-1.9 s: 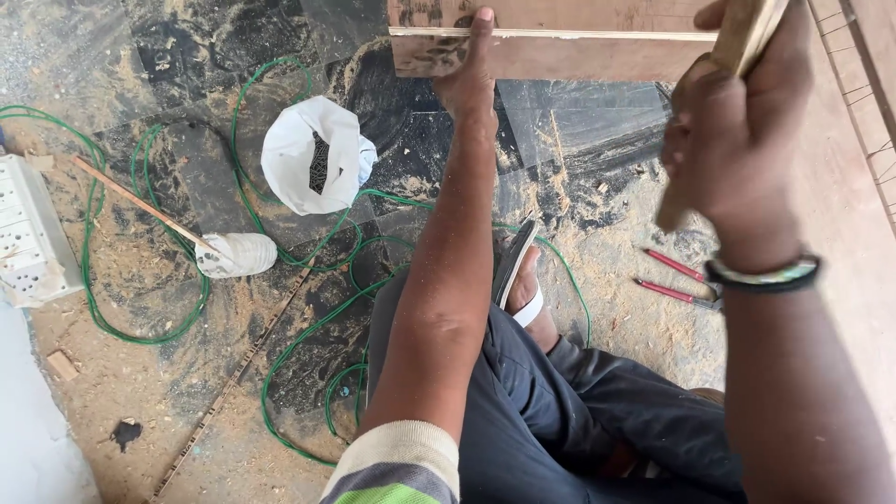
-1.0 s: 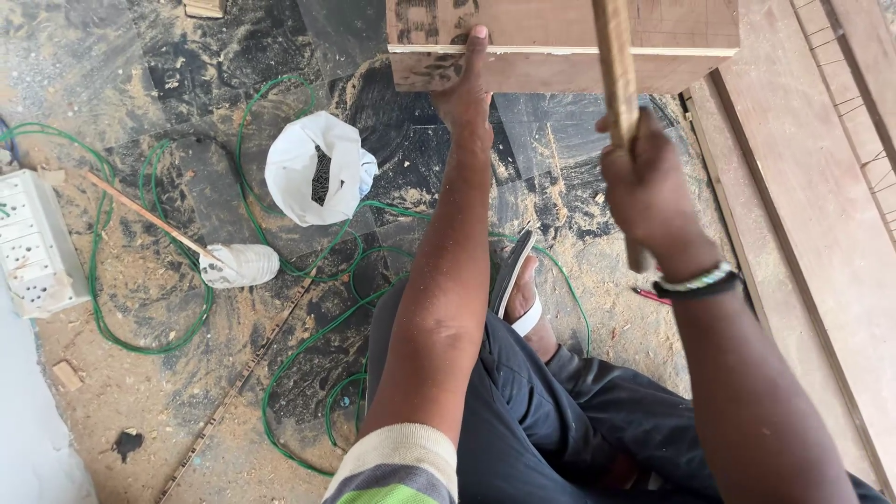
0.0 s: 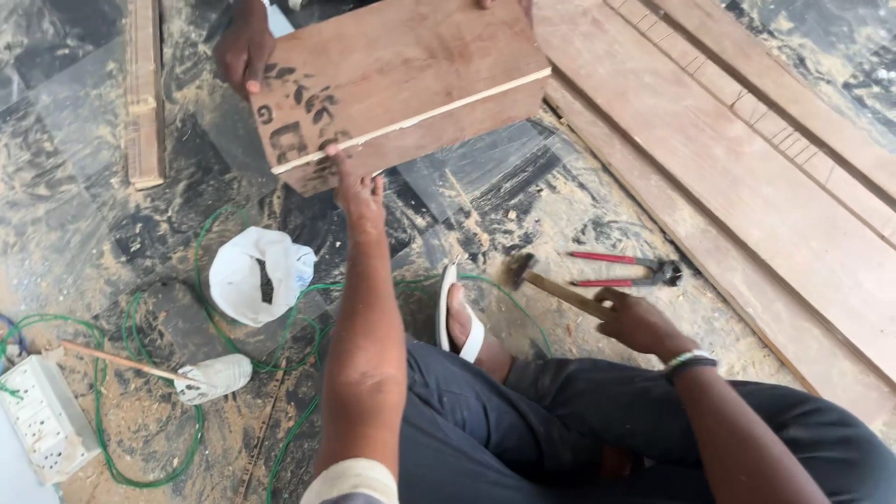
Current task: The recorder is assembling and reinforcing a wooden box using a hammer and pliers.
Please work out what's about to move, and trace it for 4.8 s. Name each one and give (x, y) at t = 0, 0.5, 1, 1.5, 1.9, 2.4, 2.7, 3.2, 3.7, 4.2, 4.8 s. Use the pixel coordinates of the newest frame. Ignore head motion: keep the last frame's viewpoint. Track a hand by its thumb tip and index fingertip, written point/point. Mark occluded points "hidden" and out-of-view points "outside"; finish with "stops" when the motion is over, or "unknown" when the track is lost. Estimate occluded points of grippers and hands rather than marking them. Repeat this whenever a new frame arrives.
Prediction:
wooden-handled hammer: (563, 291) (575, 299) (576, 307) (623, 340) stops
plywood box with white interior: (399, 91) (379, 102) (368, 100) (610, 177) (572, 214) (542, 206) (546, 189) (553, 138) (533, 164) (520, 161) (485, 142)
left hand: (332, 150)/(348, 164) (286, 177)/(299, 156) (223, 175)/(238, 124) (695, 261)/(651, 226) (660, 321)/(639, 287) (420, 209)/(383, 208) (404, 199)/(389, 190) (398, 161)/(386, 143) (397, 150)/(388, 123) (386, 146)/(306, 144) (523, 228)/(434, 198)
right hand: (597, 329)/(596, 304) (591, 333)/(592, 316) (590, 331)/(592, 312) (799, 255)/(714, 231) (663, 265)/(680, 237) (657, 257)/(683, 226) (667, 257)/(687, 222) (689, 233)/(724, 208) (672, 238)/(668, 239) (659, 245)/(656, 246) (602, 262)/(603, 255)

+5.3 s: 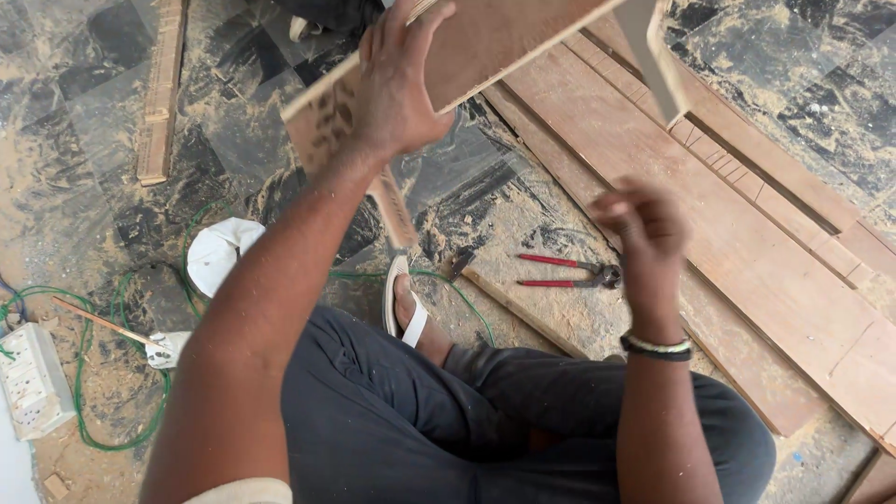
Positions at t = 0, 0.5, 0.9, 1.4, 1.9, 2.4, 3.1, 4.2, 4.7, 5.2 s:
plywood box with white interior: (483, 42) (519, 115) (490, 135) (488, 127) (509, 129) (497, 129) stops
left hand: (441, 97)/outside (476, 138)/(538, 86) (469, 142)/(490, 110) (518, 268)/(509, 250) (548, 288)/(527, 256) (533, 261)/(529, 262) (537, 281)/(522, 256) (598, 286)/(592, 264) (583, 287)/(583, 260) (581, 265)/(576, 239)
right hand: (615, 205)/(620, 184) (625, 199)/(630, 198) (609, 212)/(616, 207) (597, 199)/(607, 183) (592, 203)/(602, 197) (636, 290)/(644, 275) (598, 302)/(603, 281) (602, 290)/(602, 282) (577, 283)/(579, 279) (575, 259)/(573, 257)

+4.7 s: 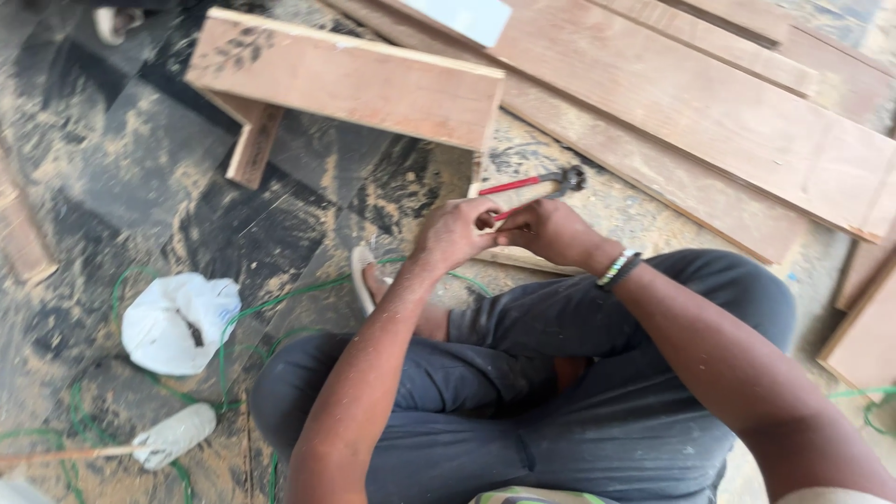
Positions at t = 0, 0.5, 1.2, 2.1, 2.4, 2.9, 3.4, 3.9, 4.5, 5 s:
white laminated plywood strip with tape: (455, 14) (455, 14) (455, 14) (455, 14) (455, 14) (376, 62) (384, 60) (320, 164) (345, 219) (350, 223)
left hand: (509, 244)/(500, 214) (500, 221)/(487, 193) (441, 194)/(429, 191) (437, 142)/(395, 59) (449, 127)/(408, 54) (507, 237)/(469, 204) (505, 240)/(490, 232) (279, 144)/(296, 156) (326, 190)/(339, 210) (340, 199)/(335, 216)
right hand: (501, 243)/(502, 235) (490, 221)/(489, 215) (507, 186)/(509, 193) (539, 191)/(536, 158) (517, 217)/(511, 178) (455, 131)/(469, 59) (461, 118)/(481, 53) (425, 226)/(437, 169) (438, 258)/(424, 229) (441, 260)/(427, 235)

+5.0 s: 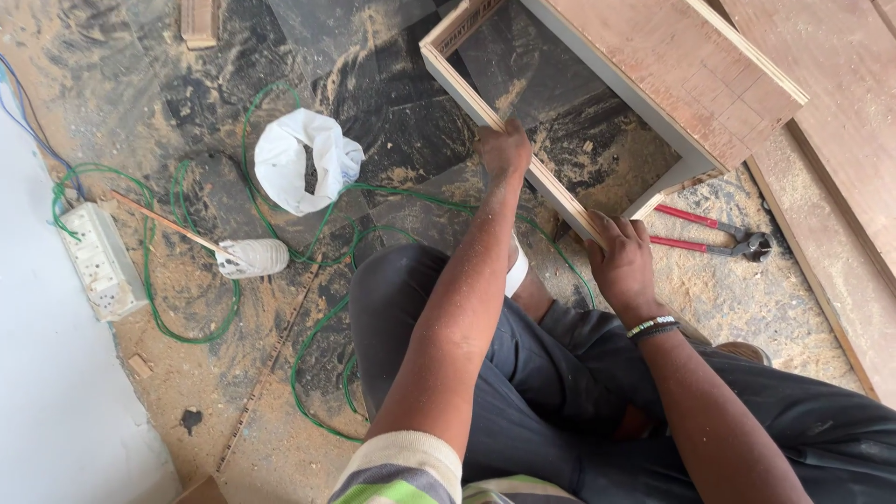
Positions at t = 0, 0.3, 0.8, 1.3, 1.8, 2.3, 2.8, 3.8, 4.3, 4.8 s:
wooden-handled hammer: (724, 292) (724, 292) (724, 292) (724, 292) (724, 292) (724, 292) (724, 292) (601, 247) (730, 270) (810, 251)
white laminated plywood strip with tape: (518, 151) (519, 143) (508, 132) (523, 141) (530, 156) (523, 114) (512, 96) (516, 109) (509, 107) (508, 109)
left hand: (511, 119)/(488, 132) (518, 108)/(490, 122) (527, 93)/(492, 89) (519, 79)/(486, 75) (511, 78)/(478, 67) (483, 69)/(501, 71) (539, 56)/(519, 71) (505, 65)/(472, 50) (505, 67)/(465, 54) (504, 73)/(471, 64)
right hand: (588, 243)/(592, 211) (585, 242)/(590, 209) (569, 246)/(583, 215) (583, 275)/(580, 220) (569, 262)/(599, 220) (605, 223)/(631, 192) (585, 206)/(604, 191) (598, 262)/(602, 242) (708, 302)/(710, 285) (809, 232)/(824, 229)

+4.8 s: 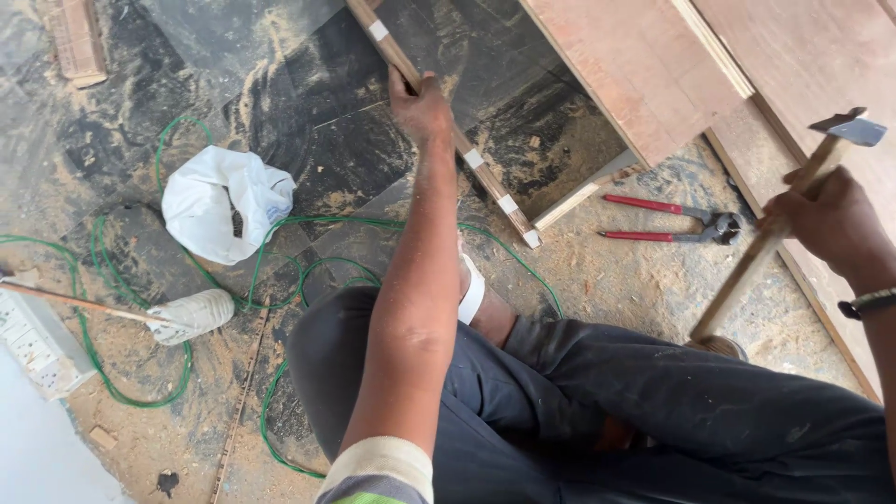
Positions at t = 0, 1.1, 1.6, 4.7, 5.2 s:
wooden-handled hammer: (774, 228) (729, 235) stops
white laminated plywood strip with tape: (437, 115) (466, 116) (451, 115) (435, 102) (439, 104)
left hand: (426, 74)/(390, 68) (458, 87)/(406, 71) (461, 85)/(409, 68) unknown
right hand: (773, 201)/(788, 194) (530, 265)/(542, 206) (533, 244)/(537, 211) (527, 229)/(532, 192) (530, 226)/(531, 189)

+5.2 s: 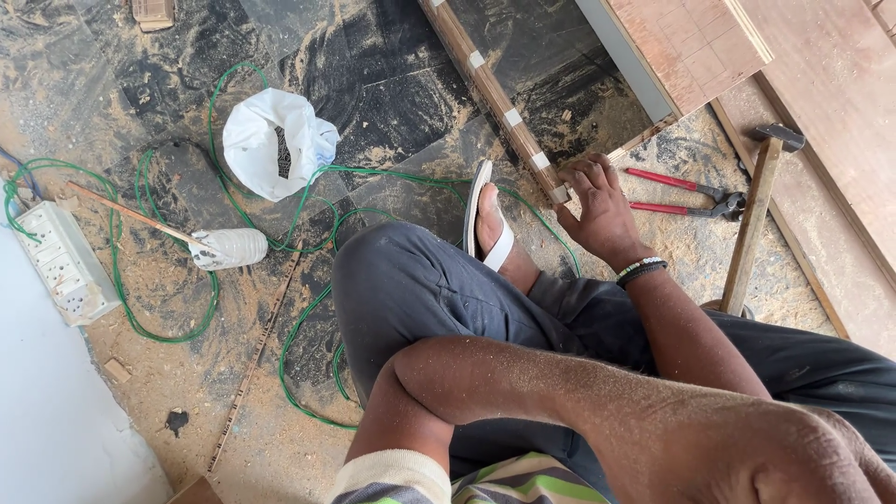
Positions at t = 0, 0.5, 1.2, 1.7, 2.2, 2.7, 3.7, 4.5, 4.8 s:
right hand: (558, 210)/(563, 173) (557, 207)/(561, 172) (557, 207)/(563, 171) (559, 205)/(563, 170) (556, 207)/(561, 169) (555, 210)/(558, 172) (559, 177)/(569, 175) (572, 176)/(576, 175) (585, 169)/(580, 175)

